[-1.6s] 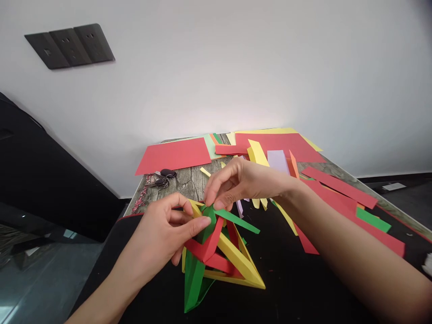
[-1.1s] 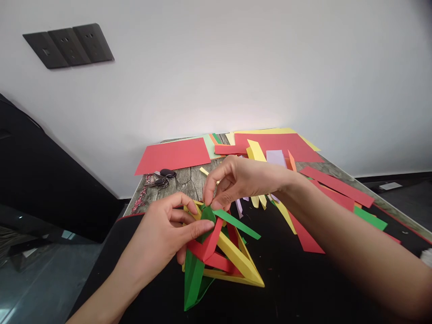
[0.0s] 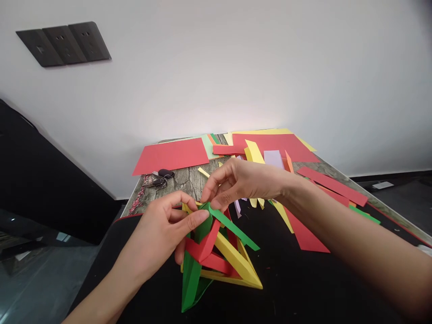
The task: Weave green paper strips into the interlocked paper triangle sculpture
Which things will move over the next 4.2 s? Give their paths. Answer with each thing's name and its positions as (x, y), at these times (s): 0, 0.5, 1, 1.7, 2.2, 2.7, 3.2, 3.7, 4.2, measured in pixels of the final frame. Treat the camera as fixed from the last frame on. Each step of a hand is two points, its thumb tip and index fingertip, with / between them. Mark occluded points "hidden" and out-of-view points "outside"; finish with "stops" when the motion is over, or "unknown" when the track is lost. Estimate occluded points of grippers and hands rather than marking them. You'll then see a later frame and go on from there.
left hand: (209, 210)/(196, 219) (205, 207)/(203, 203) (209, 210)/(206, 204) (208, 211)/(206, 204) (204, 211)/(203, 203) (214, 217)/(205, 201) stops
right hand: (212, 212)/(205, 205) (205, 206)/(204, 201) (205, 214)/(209, 207) (205, 213)/(207, 207) (206, 209)/(206, 206) (207, 206)/(206, 207) (208, 208)/(212, 211) (208, 210)/(211, 212) (209, 210)/(210, 207)

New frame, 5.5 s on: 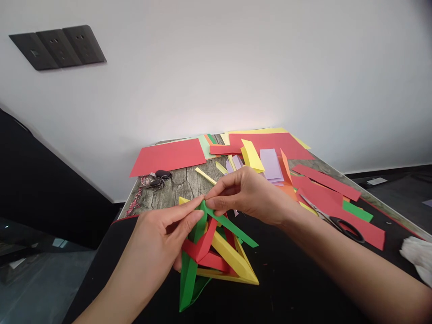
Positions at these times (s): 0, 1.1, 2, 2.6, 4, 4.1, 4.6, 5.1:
left hand: (204, 212)/(201, 200) (203, 213)/(203, 202) (199, 209)/(205, 199) (201, 201)/(198, 217) (200, 203)/(204, 207) (200, 204)/(205, 208) (196, 204)/(200, 214) (196, 204)/(200, 219)

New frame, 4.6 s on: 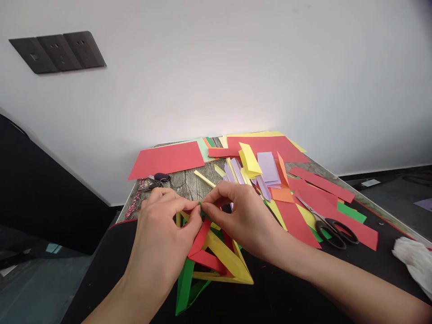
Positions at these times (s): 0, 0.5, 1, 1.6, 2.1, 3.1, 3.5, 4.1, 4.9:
red, yellow and green interlocked paper triangle sculpture: (206, 253) (206, 253) (204, 250) (204, 247) (204, 246) (204, 240) (202, 239) (194, 240) (194, 268)
left hand: (196, 207)/(200, 217) (195, 208)/(200, 222) (192, 197)/(195, 200) (206, 202)/(204, 202) (207, 199)/(207, 200) (198, 281)/(159, 221) (193, 278)/(160, 221) (198, 275)/(174, 221) (200, 305)/(195, 252)
right hand: (208, 207)/(204, 212) (205, 206)/(205, 212) (204, 205)/(202, 212) (209, 198)/(208, 206) (207, 194)/(209, 200) (238, 243)/(227, 223) (237, 247)/(225, 220) (244, 231)/(223, 204) (212, 221)/(196, 201)

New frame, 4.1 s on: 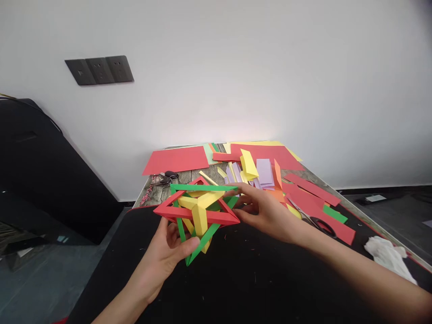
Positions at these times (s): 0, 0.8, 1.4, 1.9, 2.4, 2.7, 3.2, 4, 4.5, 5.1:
red, yellow and green interlocked paper triangle sculpture: (198, 214) (198, 227) (186, 238) (192, 237) (192, 241) (195, 240) (196, 239) (206, 239) stops
left hand: (200, 232)/(183, 203) (200, 251)/(198, 223) (178, 296)/(184, 258) outside/(195, 267) (164, 272)/(173, 257) (193, 241)/(201, 229) (199, 244)/(210, 225) (199, 256)/(198, 221) (208, 259)/(203, 221) (207, 255)/(204, 221)
right hand: (235, 211)/(221, 191) (212, 195)/(201, 184) (195, 225)/(183, 212) (195, 233)/(182, 213) (222, 243)/(215, 218) (216, 240)/(214, 214) (212, 244)/(207, 230) (224, 236)/(219, 202) (220, 232)/(218, 205) (235, 310)/(221, 200)

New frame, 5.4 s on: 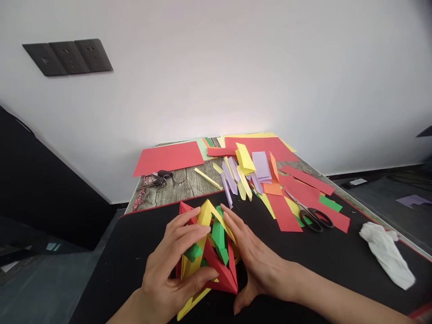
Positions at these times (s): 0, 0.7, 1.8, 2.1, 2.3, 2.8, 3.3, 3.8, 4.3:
red, yellow and green interlocked paper triangle sculpture: (208, 252) (208, 252) (204, 258) (201, 258) (202, 257) (202, 255) (203, 253) stops
left hand: (213, 273)/(207, 232) (211, 273)/(206, 232) (203, 259)/(210, 243) (203, 257)/(212, 240) (203, 253)/(212, 241) (204, 250)/(212, 243) (203, 248)/(211, 241) stops
right hand: (235, 319)/(225, 213) (226, 305)/(223, 215) (220, 258)/(213, 238) (218, 256)/(210, 239) (216, 258)/(209, 240) (213, 257)/(208, 243) (219, 252)/(211, 247) (220, 247)/(212, 253) (214, 254)/(210, 250)

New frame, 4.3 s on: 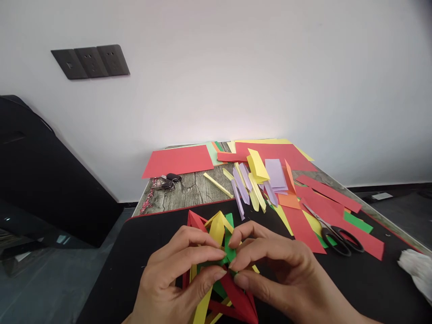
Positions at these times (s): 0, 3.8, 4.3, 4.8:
red, yellow and green interlocked paper triangle sculpture: (219, 271) (220, 263) stops
right hand: (232, 277)/(230, 273) (234, 278)/(235, 270) (234, 277)/(236, 266) (233, 272)/(232, 264)

